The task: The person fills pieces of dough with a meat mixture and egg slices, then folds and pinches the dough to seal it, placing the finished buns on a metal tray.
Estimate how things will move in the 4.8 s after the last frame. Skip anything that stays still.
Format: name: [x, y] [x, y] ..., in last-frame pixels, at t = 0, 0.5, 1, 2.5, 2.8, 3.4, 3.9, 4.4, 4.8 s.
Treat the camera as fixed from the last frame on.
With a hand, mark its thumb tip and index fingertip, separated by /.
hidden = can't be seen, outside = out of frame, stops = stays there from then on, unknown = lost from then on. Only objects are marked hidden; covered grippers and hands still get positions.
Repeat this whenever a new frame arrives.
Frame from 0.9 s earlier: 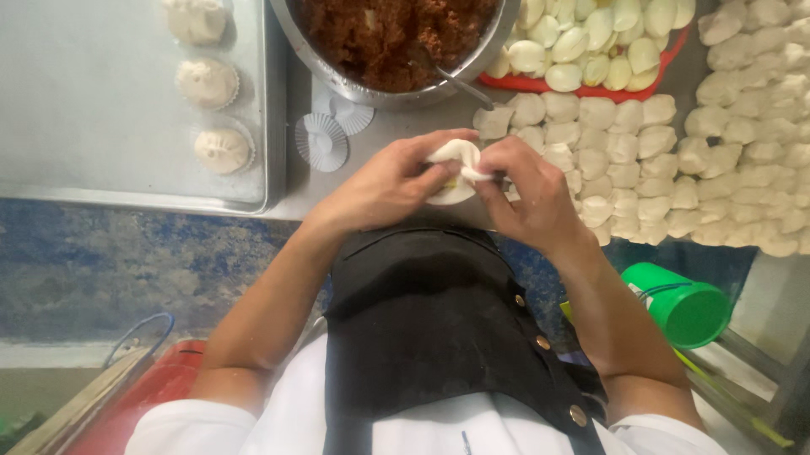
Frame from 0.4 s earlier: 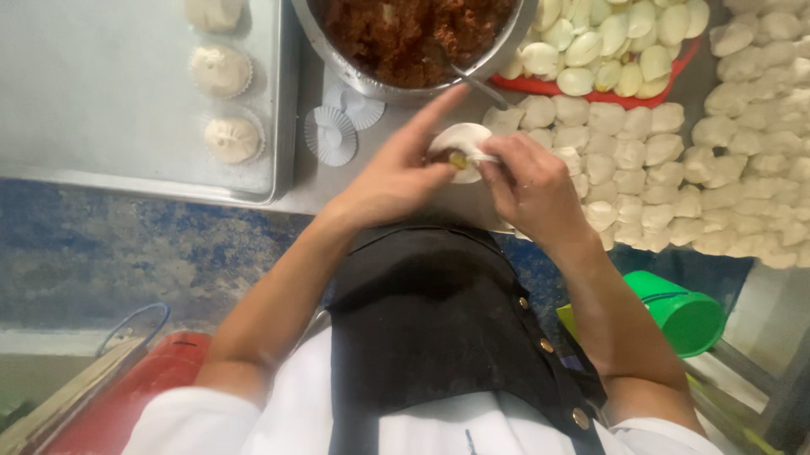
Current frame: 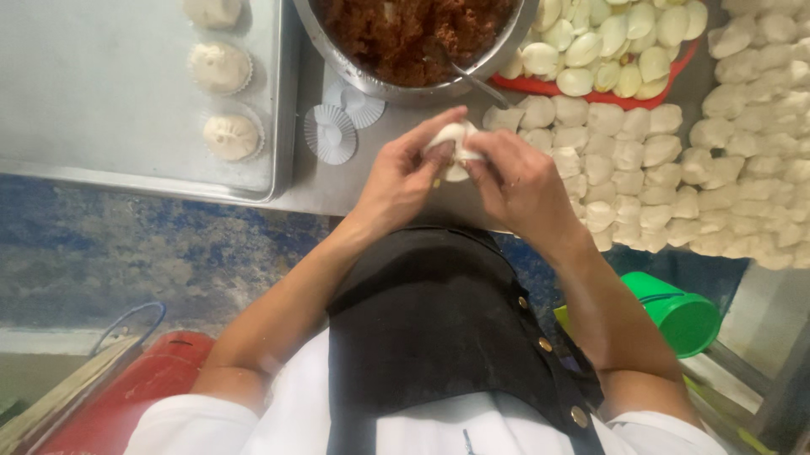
filled dough bun: [454, 147] [466, 134] [432, 151] [436, 147] [432, 156] [413, 166] [384, 200] [271, 152] [278, 161]
white fluted paper liner: [329, 134] [329, 134] [329, 134] [329, 134] [329, 134] [329, 134] [329, 134] [294, 132] [298, 154]
left hand: [451, 150]/[463, 111] [434, 132]/[458, 112] [428, 175]/[447, 113] [396, 109]/[468, 111] [412, 124]/[468, 105] [398, 100]/[460, 137] [382, 153]/[400, 130] [279, 175]/[306, 165] [277, 131]/[324, 123]
right hand: [465, 164]/[468, 139] [468, 155]/[480, 133] [471, 162]/[477, 141] [468, 155]/[473, 138] [462, 161]/[470, 148] [437, 197]/[445, 129] [408, 217]/[400, 158] [320, 151]/[289, 128] [320, 170]/[310, 134]

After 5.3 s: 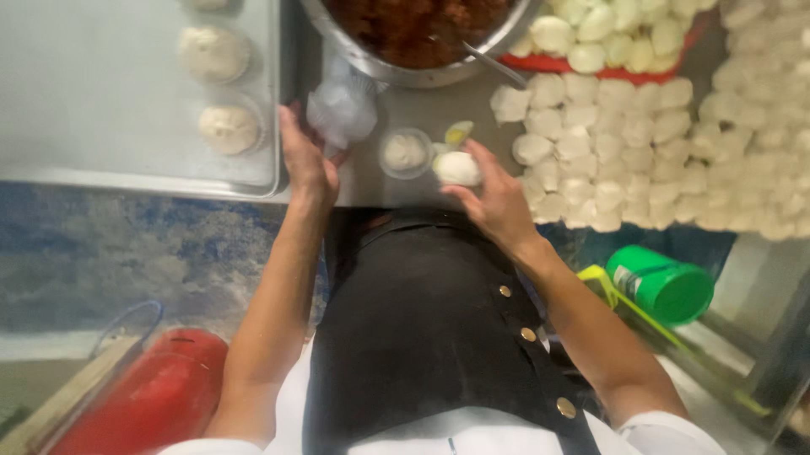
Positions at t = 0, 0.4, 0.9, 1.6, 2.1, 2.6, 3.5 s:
filled dough bun: [457, 168] [520, 175] stops
white fluted paper liner: [420, 164] [516, 187] stops
piece of white dough: [510, 104] [521, 95] [455, 225] [441, 213] [474, 198] [517, 106] [439, 111]
metal spoon: [483, 58] [483, 58] [483, 58] [483, 58] [483, 58] [483, 58] [509, 18]
left hand: [279, 115]/[302, 103] [297, 113]/[299, 101] [391, 131]/[448, 111] [386, 106]/[488, 47] [418, 59]/[480, 59] [506, 98]/[521, 92] [450, 113]/[454, 99]
right hand: [444, 189]/[468, 142] [516, 114]/[533, 92] [485, 213]/[493, 183] [414, 156]/[515, 112] [506, 208]/[520, 174] [675, 92]/[641, 65] [518, 22]/[517, 11]

